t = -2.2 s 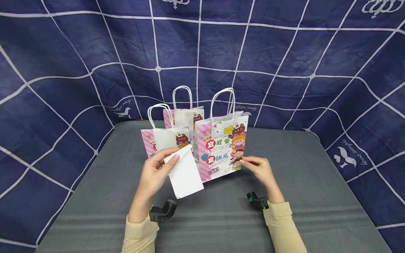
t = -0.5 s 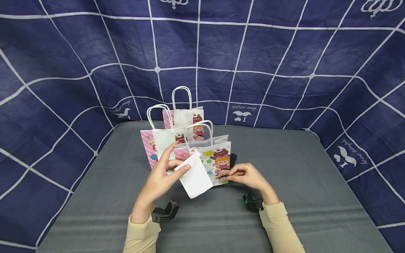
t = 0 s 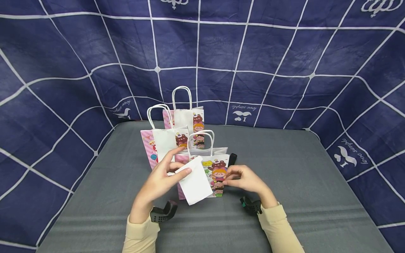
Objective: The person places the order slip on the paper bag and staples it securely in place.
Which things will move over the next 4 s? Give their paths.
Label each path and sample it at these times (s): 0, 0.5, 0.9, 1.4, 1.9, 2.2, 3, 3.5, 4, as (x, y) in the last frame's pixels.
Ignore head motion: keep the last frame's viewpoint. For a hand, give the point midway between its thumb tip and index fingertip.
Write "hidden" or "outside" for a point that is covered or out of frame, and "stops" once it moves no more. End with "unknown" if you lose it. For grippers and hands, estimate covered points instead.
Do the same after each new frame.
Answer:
white paper order slip: (194, 181) (196, 183) (196, 183) (197, 183) (192, 184) (195, 177) (201, 175) stops
right hand: (223, 183) (230, 166) (229, 164) (205, 166) (206, 170) (207, 168) (211, 164) (214, 160) (215, 158)

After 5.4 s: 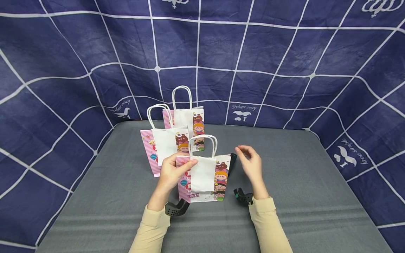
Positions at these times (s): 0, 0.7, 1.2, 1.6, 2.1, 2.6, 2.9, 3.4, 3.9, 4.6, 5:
black stapler: (232, 163) (232, 163) (232, 163) (232, 163) (233, 160) (233, 158) (236, 155) (245, 146) (250, 147) (241, 158) (233, 160)
left hand: (191, 161) (191, 161) (191, 161) (191, 161) (190, 161) (191, 161) (190, 161) (192, 161) (193, 161) (197, 163) (203, 166)
right hand: (236, 149) (233, 156) (234, 158) (233, 159) (232, 158) (235, 154) (237, 150) (247, 141) (252, 144) (241, 157) (233, 160)

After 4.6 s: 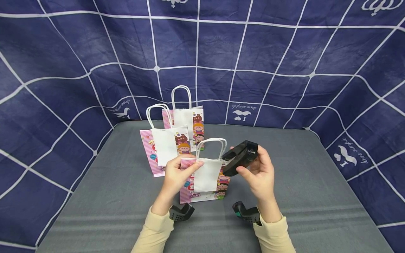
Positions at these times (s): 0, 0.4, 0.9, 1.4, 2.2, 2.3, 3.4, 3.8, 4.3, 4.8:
pink and white cartoon paper bag: (205, 180) (207, 182) (207, 185) stops
white paper order slip: (207, 176) (209, 178) (210, 182) stops
black stapler: (240, 158) (232, 160) (228, 161) (227, 161) (226, 161) (224, 162) (220, 162) (219, 162) (218, 163) (216, 160)
left hand: (196, 163) (202, 166) (206, 169) (206, 170) (208, 171) (210, 173) (208, 174) stops
right hand: (241, 156) (233, 159) (228, 158) (227, 157) (226, 160) (225, 161) (227, 164) (223, 162) (216, 171) (215, 172)

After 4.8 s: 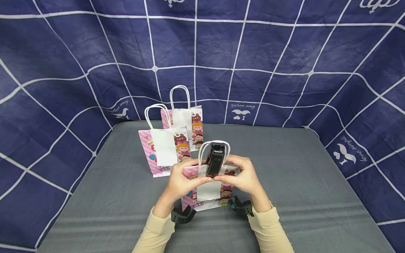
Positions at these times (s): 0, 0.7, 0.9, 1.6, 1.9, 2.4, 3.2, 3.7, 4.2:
pink and white cartoon paper bag: (208, 188) (208, 188) (207, 188) (208, 188) (208, 187) (208, 184) (207, 185) (189, 179) (176, 171)
white paper order slip: (209, 185) (209, 185) (209, 185) (208, 184) (209, 184) (209, 182) (208, 181) (193, 173) (178, 166)
black stapler: (215, 160) (214, 156) (213, 156) (213, 158) (213, 160) (213, 161) (223, 159) (235, 153) (235, 145)
left hand: (206, 174) (206, 173) (205, 172) (204, 173) (204, 171) (203, 169) (184, 174) (170, 161) (149, 153)
right hand: (214, 172) (212, 170) (212, 171) (211, 171) (212, 170) (212, 165) (216, 166) (228, 161) (241, 146)

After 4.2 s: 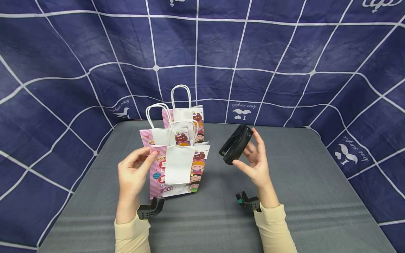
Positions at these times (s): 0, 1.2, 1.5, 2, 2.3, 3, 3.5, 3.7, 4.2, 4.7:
pink and white cartoon paper bag: (177, 171) (143, 171) (140, 173) (138, 176) stops
white paper order slip: (179, 165) (145, 167) (141, 169) (138, 171) stops
black stapler: (236, 145) (233, 150) (234, 154) (236, 157) (235, 159) (236, 160) (235, 163) stops
left hand: (150, 153) (109, 153) (106, 155) (104, 157) (102, 161) (101, 163) (100, 162) (100, 161) (101, 159) (86, 158)
right hand: (242, 146) (239, 149) (238, 151) (239, 154) (238, 155) (240, 157) (239, 159) (239, 159) (241, 158) (246, 155)

